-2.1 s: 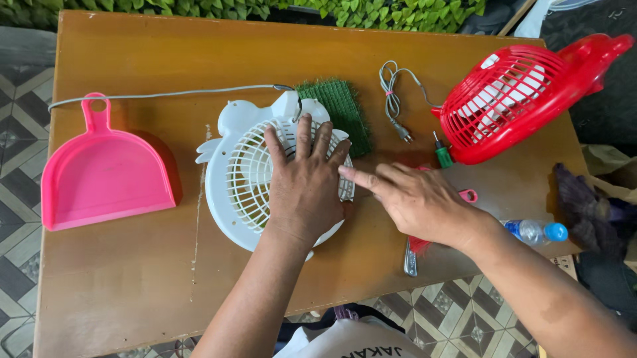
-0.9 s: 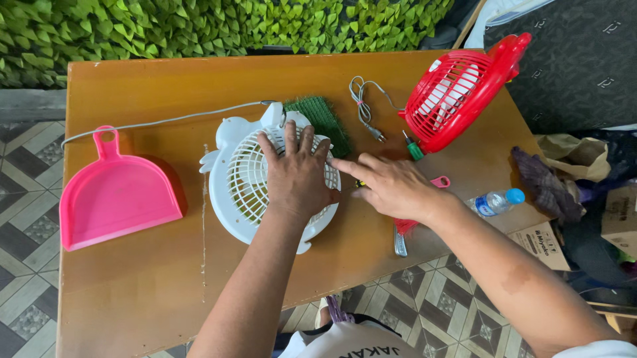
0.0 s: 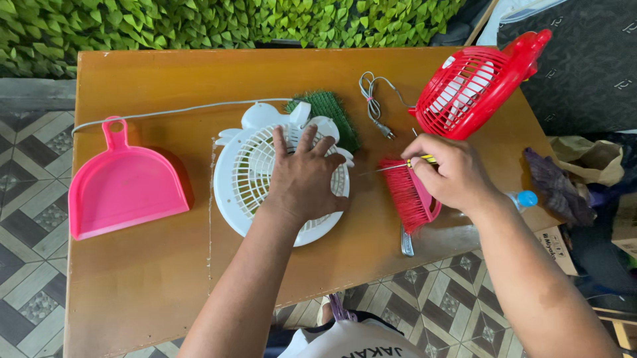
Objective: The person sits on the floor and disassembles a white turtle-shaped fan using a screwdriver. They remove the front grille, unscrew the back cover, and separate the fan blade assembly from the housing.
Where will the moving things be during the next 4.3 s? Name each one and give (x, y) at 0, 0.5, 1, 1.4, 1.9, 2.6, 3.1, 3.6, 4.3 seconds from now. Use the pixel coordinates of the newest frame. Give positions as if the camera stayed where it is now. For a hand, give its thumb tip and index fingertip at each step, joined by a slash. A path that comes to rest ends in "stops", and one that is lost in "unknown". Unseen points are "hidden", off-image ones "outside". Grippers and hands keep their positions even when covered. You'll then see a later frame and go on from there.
yellow and black screwdriver: (409, 163) (382, 158) (364, 153) (359, 150) hidden hidden (353, 154) stops
left hand: (338, 206)/(338, 163) (337, 204)/(331, 154) (337, 200)/(332, 155) (337, 200)/(332, 157) (337, 201)/(332, 157) (341, 172)/(330, 157) (346, 166)/(335, 164) stops
right hand: (408, 161)/(403, 158) (379, 160)/(378, 155) (370, 153)/(370, 148) (366, 151)/(366, 147) (353, 149)/(349, 135) (347, 154)/(334, 110) (349, 155)/(360, 142) (351, 163)/(355, 156) (352, 157)/(356, 145)

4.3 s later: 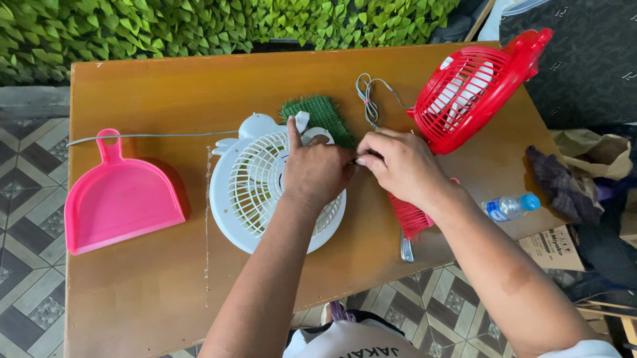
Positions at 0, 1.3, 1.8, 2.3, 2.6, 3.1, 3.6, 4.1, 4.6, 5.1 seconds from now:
yellow and black screwdriver: (355, 161) hidden hidden (355, 155) (357, 154) (359, 153) (358, 156) (375, 140) (388, 127) (366, 158)
left hand: (356, 169)/(346, 168) (325, 151)/(326, 117) (325, 153)/(326, 117) (324, 153)/(328, 120) (325, 152)/(328, 119) (324, 153)/(327, 119) (327, 153)/(329, 118) (329, 153)/(329, 116) (256, 195)/(230, 168) (258, 207)/(211, 187)
right hand: (358, 160)/(362, 147) (356, 161)/(333, 129) (360, 155)/(334, 111) (353, 159)/(332, 126) (356, 155)/(336, 125) (356, 158)/(330, 122) (363, 159)/(334, 122) (360, 158)/(337, 122) (401, 125)/(389, 126) (375, 157)/(364, 158)

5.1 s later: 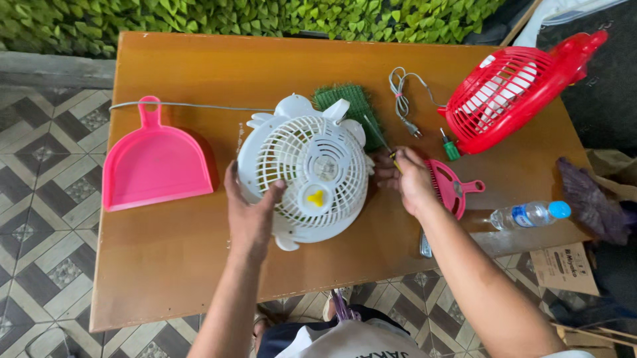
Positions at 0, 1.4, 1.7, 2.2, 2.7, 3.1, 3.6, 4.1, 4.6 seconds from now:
white turtle-shaped fan: (303, 176) (292, 183) (287, 181) (293, 178) (292, 179) (291, 179) (291, 180) (293, 181) (288, 177)
yellow and black screwdriver: (389, 151) (574, 109) (582, 166) (450, 140) (407, 163) (386, 164) (386, 166) (376, 170) (398, 159)
green artificial grass mat: (348, 112) (517, 59) (623, 99) (538, 107) stops
left hand: (281, 185)/(237, 163) (355, 169)/(328, 127) (369, 162)/(338, 124) (349, 167)/(323, 122) (358, 183)/(334, 134) (359, 186)/(335, 135) (359, 187)/(335, 136) (358, 188)/(335, 137) (372, 168)/(373, 135)
right hand: (399, 151)/(387, 151) (518, 105)/(537, 115) (605, 129)/(606, 136) (458, 149)/(456, 144) (407, 166)/(408, 163) (391, 161)/(393, 162) (388, 165)/(373, 141) (397, 168)/(373, 153) (387, 167)/(408, 109)

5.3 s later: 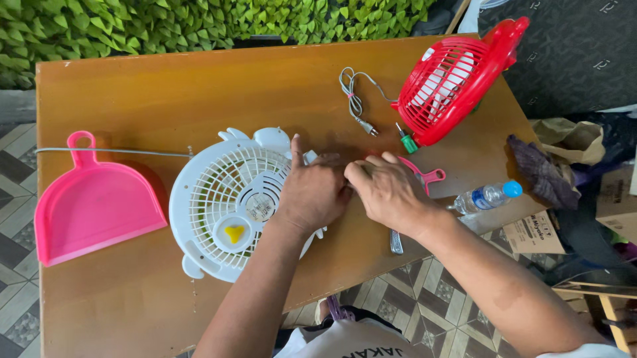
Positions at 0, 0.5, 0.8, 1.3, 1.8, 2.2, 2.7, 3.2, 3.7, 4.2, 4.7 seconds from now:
right hand: (359, 181)/(357, 177) (360, 186)/(360, 177) (365, 182)/(362, 176) (359, 180)/(360, 170) (351, 178)/(359, 170) (357, 174)/(360, 167) (362, 180)/(356, 169) (357, 172)/(361, 167) (354, 179)/(354, 167) (356, 176)/(367, 165) (354, 173)/(364, 166)

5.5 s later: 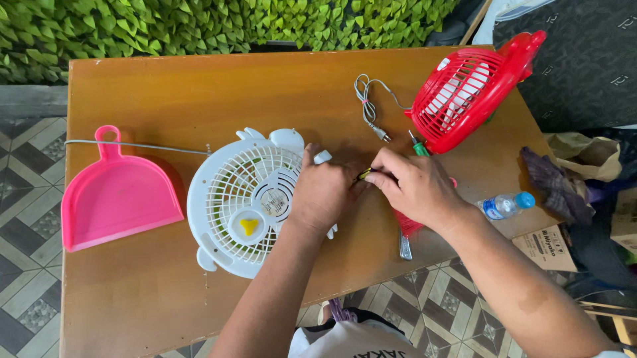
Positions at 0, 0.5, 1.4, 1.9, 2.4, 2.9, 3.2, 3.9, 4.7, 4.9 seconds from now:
white turtle-shaped fan: (260, 206) (259, 205) (260, 206) (261, 206) (264, 208) (258, 206) (264, 204) (260, 203) (272, 199) (270, 200)
yellow and black screwdriver: (363, 175) (364, 179) (362, 176) (359, 179) (365, 178) (357, 180) (364, 177) (356, 180) (364, 126) (356, 128)
left hand: (363, 185)/(358, 174) (362, 184)/(361, 175) (366, 185)/(360, 171) (363, 184)/(356, 176) (335, 168)/(345, 140) (311, 154)/(311, 123) (309, 161)/(288, 150) (306, 163)/(287, 154) (327, 172)/(311, 156) (326, 169)/(310, 157)
right hand: (369, 179)/(376, 166) (369, 181)/(372, 168) (365, 178)/(375, 169) (366, 178)/(373, 167) (365, 181)/(356, 158) (361, 179)/(347, 156) (365, 174)/(349, 149) (363, 176)/(343, 148) (361, 126)/(362, 122) (353, 128)/(356, 125)

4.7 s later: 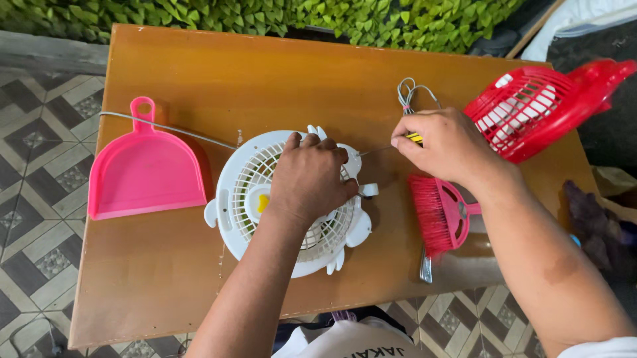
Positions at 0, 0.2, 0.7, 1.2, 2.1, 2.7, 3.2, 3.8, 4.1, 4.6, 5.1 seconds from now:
yellow and black screwdriver: (398, 143) (388, 142) (364, 144) (358, 144) (365, 136) (371, 137) (368, 133) (374, 135) (371, 133) (367, 137) (366, 137)
left hand: (350, 186)/(335, 165) (349, 181)/(335, 165) (348, 175)/(332, 162) (346, 178)/(331, 162) (366, 158)/(366, 142) (370, 152)/(366, 147) (371, 152)/(366, 144) (366, 149)/(369, 140) stops
right hand: (395, 142)/(396, 138) (385, 142)/(388, 139) (366, 136)/(357, 119) (361, 136)/(351, 126) (356, 141)/(362, 81) (375, 137)/(378, 122) (368, 139)/(376, 125) (376, 136)/(380, 123) (374, 135)/(379, 124) (367, 134)/(371, 125) (368, 134)/(376, 125)

